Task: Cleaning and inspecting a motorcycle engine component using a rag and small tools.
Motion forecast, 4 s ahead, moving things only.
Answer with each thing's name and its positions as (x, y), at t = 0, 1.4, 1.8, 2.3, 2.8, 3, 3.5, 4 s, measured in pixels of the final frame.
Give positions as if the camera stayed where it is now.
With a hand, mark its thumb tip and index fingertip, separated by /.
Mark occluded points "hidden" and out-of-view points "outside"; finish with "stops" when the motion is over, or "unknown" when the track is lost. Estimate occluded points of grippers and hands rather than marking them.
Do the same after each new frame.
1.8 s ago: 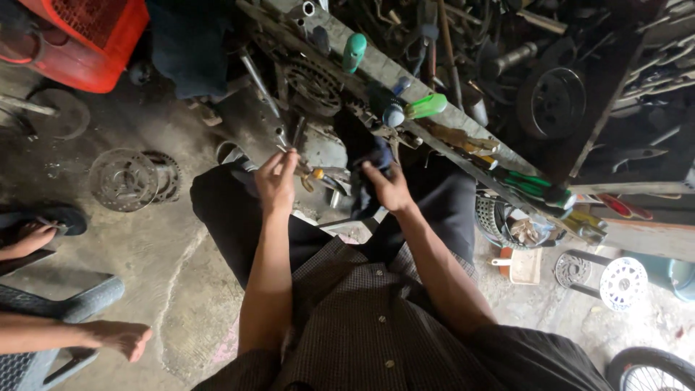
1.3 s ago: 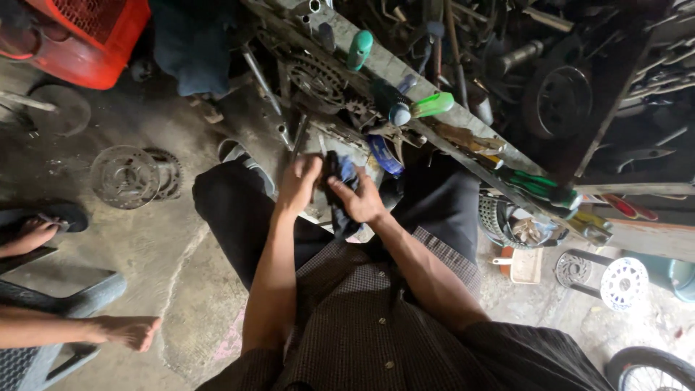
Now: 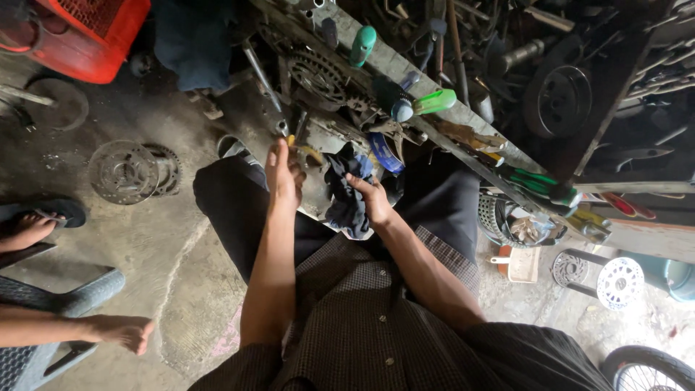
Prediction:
dark blue rag: (347, 190) (361, 168) (355, 177) (403, 176) (353, 215) (372, 220) (383, 208) (407, 202)
yellow-handled long-nose pliers: (301, 149) hidden (326, 212) (366, 261) (345, 246) (343, 236) (356, 238) (379, 253)
left hand: (284, 142)/(287, 141) (342, 187)/(338, 189) (310, 204)/(332, 216) (348, 253)/(367, 272) (332, 248)/(349, 249) (331, 241)/(348, 239) (364, 232)/(363, 237) (366, 231)/(387, 245)
right hand: (351, 175)/(345, 175) (349, 154)/(350, 150) (367, 161)/(349, 165) (426, 140)/(406, 153) (362, 187)/(356, 204) (380, 200)/(370, 192) (393, 198)/(382, 185) (414, 178)/(391, 192)

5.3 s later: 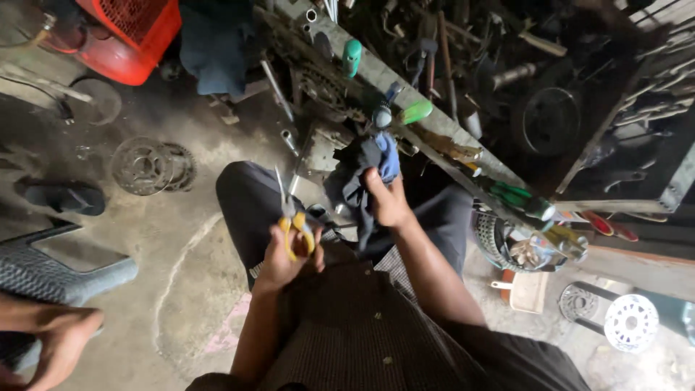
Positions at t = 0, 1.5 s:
dark blue rag: (364, 179) (342, 209)
yellow-handled long-nose pliers: (290, 220) (319, 218)
left hand: (268, 228)/(318, 231) (299, 159)/(308, 171)
right hand: (367, 169)/(369, 146) (335, 210)/(324, 197)

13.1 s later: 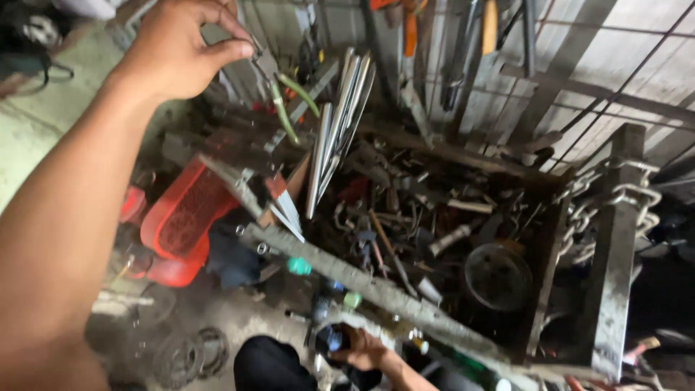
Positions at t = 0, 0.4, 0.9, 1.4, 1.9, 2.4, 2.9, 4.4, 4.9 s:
dark blue rag: (332, 348) (344, 348) (318, 386) (316, 379) (310, 374) outside outside (295, 390) (301, 382)
green-handled snap-ring pliers: (278, 89) (234, 313) outside (297, 373) (294, 371) (301, 367) (288, 368) (292, 382) (295, 379)
left hand: (244, 48)/(237, 40) (208, 295)/(201, 287) (263, 376)/(259, 370) (285, 372)/(296, 379) outside (291, 370)/(301, 383) (282, 363)/(291, 377) outside outside
right hand: (330, 355)/(336, 326) (341, 344)/(340, 337) (313, 387)/(310, 375) (305, 379)/(307, 364) (304, 381)/(309, 367) outside outside outside/(297, 355) outside/(304, 373)

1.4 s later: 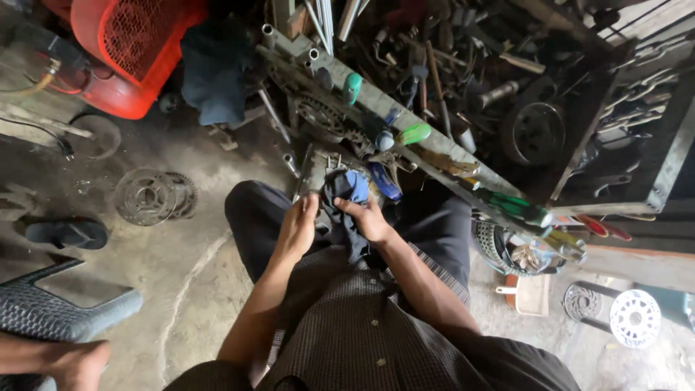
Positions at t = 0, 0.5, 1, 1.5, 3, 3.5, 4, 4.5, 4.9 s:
dark blue rag: (346, 204) (336, 203) (341, 233) (345, 237) (332, 209) (330, 206) (340, 213) (338, 224) (330, 204)
green-handled snap-ring pliers: (321, 201) (321, 198) (319, 200) (305, 201) (319, 207) (320, 206) (318, 210) (321, 207) (327, 219)
left hand: (312, 197)/(316, 208) (322, 216)/(323, 218) (309, 202)/(317, 215) (299, 195)/(307, 209) (311, 214)/(313, 228) (323, 219)/(323, 220) (321, 217)/(322, 227) (318, 219)/(318, 229) (336, 220)/(337, 222)
right hand: (337, 203)/(335, 192) (329, 208)/(334, 197) (336, 223)/(333, 237) (344, 229)/(333, 228) (324, 231)/(335, 178) (330, 220)/(333, 198) (333, 215)/(335, 190) (333, 229)/(331, 199) (328, 218)/(332, 200)

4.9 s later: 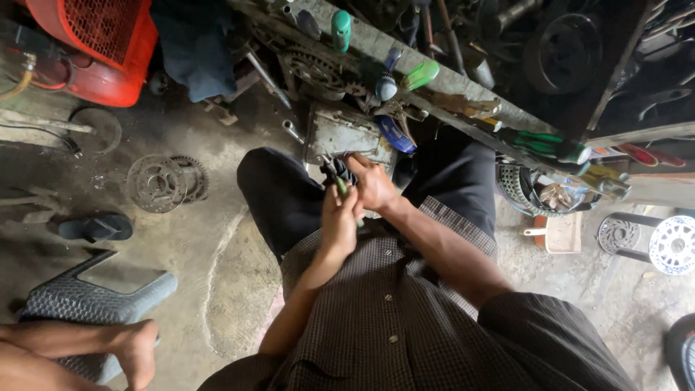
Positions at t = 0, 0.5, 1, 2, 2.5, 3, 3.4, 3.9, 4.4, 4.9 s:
dark blue rag: (342, 172) (365, 220) (368, 215) (354, 202) (362, 203) (355, 196) (356, 194) (366, 220) (348, 217) (348, 210)
green-handled snap-ring pliers: (341, 187) (346, 190) (348, 187) (333, 191) (344, 178) (339, 177) (337, 172) (307, 167) (302, 163) (302, 163)
left hand: (351, 187)/(351, 189) (339, 191)/(339, 201) (339, 192)/(343, 193) (331, 183)/(332, 184) (339, 192)/(339, 192) (331, 199)/(332, 192) (327, 189)/(330, 184) (296, 174)/(304, 175) (292, 170)/(304, 176) (311, 171)/(312, 168)
right hand: (341, 186)/(343, 166) (355, 206)/(349, 198) (362, 187)/(348, 200) (348, 203)/(353, 173) (359, 206)/(359, 182) (348, 196)/(344, 180) (348, 189)/(344, 179) (362, 208)/(358, 198) (345, 216)/(344, 192) (346, 217)/(350, 187)

